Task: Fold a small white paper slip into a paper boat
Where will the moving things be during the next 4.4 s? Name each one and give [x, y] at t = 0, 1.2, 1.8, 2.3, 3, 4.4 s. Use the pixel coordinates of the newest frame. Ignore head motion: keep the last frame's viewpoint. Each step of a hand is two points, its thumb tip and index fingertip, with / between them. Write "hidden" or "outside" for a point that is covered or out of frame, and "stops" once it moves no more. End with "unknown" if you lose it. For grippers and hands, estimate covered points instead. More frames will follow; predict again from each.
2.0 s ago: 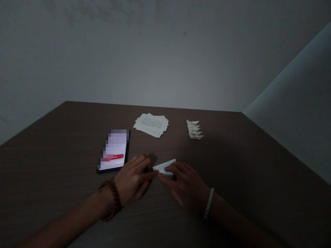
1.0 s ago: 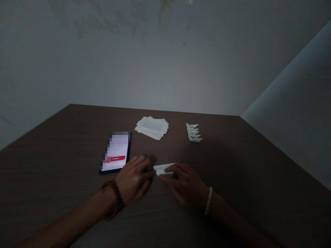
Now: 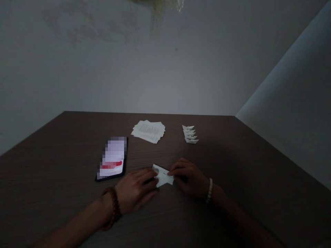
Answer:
left hand: [156, 192]/[159, 184] [157, 193]/[161, 190] [157, 197]/[166, 188] [158, 196]/[167, 186] stops
right hand: [175, 178]/[167, 176] [170, 181]/[169, 180] [168, 180]/[168, 180] [166, 177]/[166, 176] [176, 186]/[168, 181] [177, 188]/[166, 183]

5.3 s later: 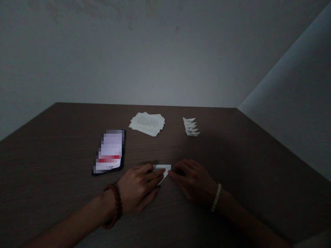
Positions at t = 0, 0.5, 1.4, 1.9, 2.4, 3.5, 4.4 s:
small folded white paper slip: [163, 170] [160, 175] [162, 178] stops
left hand: [158, 188]/[167, 178] [146, 173]/[156, 164] [155, 175]/[155, 175] [160, 175]/[159, 177] [158, 179]/[158, 181] [153, 179]/[152, 182] [154, 176]/[154, 178]
right hand: [178, 181]/[168, 174] [177, 177]/[172, 175] [167, 175]/[168, 172] [165, 175]/[168, 173] [168, 178]/[169, 175] [177, 177]/[168, 174] [168, 177]/[173, 177]

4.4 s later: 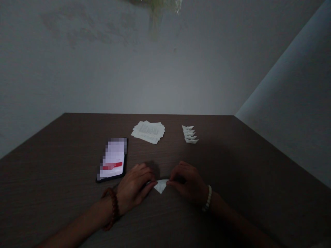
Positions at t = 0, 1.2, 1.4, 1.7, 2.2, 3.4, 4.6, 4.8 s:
small folded white paper slip: [161, 185] [163, 177] [163, 174] [164, 174] [163, 178] [159, 181] stops
left hand: [155, 181]/[155, 183] [154, 180]/[153, 181] [151, 181]/[155, 180] [150, 178]/[154, 178] [154, 176]/[158, 176] [152, 174]/[151, 180] [151, 182]/[156, 184] [149, 184]/[154, 185]
right hand: [168, 183]/[172, 183] [173, 177]/[175, 181] [175, 175]/[172, 180] [174, 178]/[175, 179] [172, 188]/[173, 190] [165, 190]/[156, 180] stops

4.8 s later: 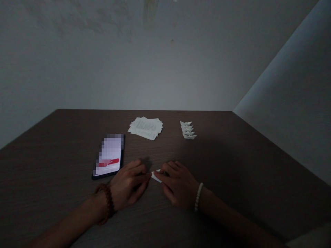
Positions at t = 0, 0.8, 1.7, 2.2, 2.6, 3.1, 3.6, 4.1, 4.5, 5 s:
small folded white paper slip: [157, 177] [156, 175] [156, 176] [157, 177] [156, 175] [160, 175] [162, 185] [158, 185] [158, 185] [161, 185]
left hand: [146, 181]/[152, 181] [147, 180]/[150, 182] [147, 177]/[149, 177] [147, 178]/[151, 182] [150, 185]/[149, 187] [150, 184]/[150, 186] [150, 186]/[153, 181] [153, 190]/[155, 172] [152, 187]/[156, 171] [156, 200]/[159, 187]
right hand: [163, 186]/[155, 176] [163, 188]/[153, 176] [164, 187]/[154, 177] [164, 186]/[153, 173] [163, 186]/[152, 177] [163, 188]/[151, 178] [166, 185]/[155, 182] [165, 182]/[157, 178] [162, 182]/[156, 176] [164, 195]/[158, 175]

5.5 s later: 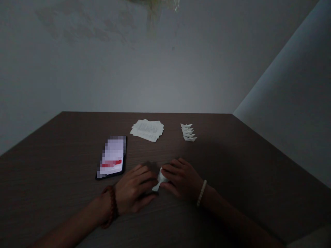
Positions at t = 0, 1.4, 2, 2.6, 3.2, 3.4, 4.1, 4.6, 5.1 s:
left hand: [155, 194]/[159, 186] [152, 179]/[152, 183] [149, 175]/[151, 178] [147, 174]/[150, 176] [146, 181]/[151, 183] [146, 180]/[149, 184] [146, 179]/[149, 183] [147, 182]/[153, 184] [146, 180]/[150, 183]
right hand: [161, 186]/[161, 174] [166, 186]/[162, 185] [165, 189]/[155, 185] [165, 190]/[155, 183] [163, 189]/[155, 183] [164, 190]/[154, 183] [163, 190]/[154, 183] [166, 193]/[154, 183] [168, 194]/[155, 185]

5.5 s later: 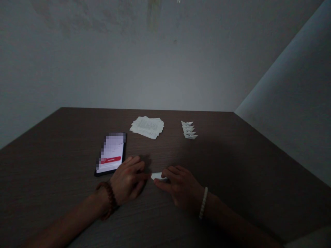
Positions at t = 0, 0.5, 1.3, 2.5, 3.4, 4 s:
small folded white paper slip: [158, 176] [161, 178] [162, 178] [161, 173] [163, 173] [162, 169]
left hand: [144, 177]/[151, 178] [150, 176]/[150, 180] [153, 176]/[153, 177] [151, 173]/[157, 164] [152, 172]/[152, 174] [152, 166]/[154, 167]
right hand: [167, 191]/[154, 181] [171, 172]/[167, 167] [169, 177]/[168, 173] [176, 169]/[173, 174] [174, 172]/[171, 173] [170, 174]/[170, 175]

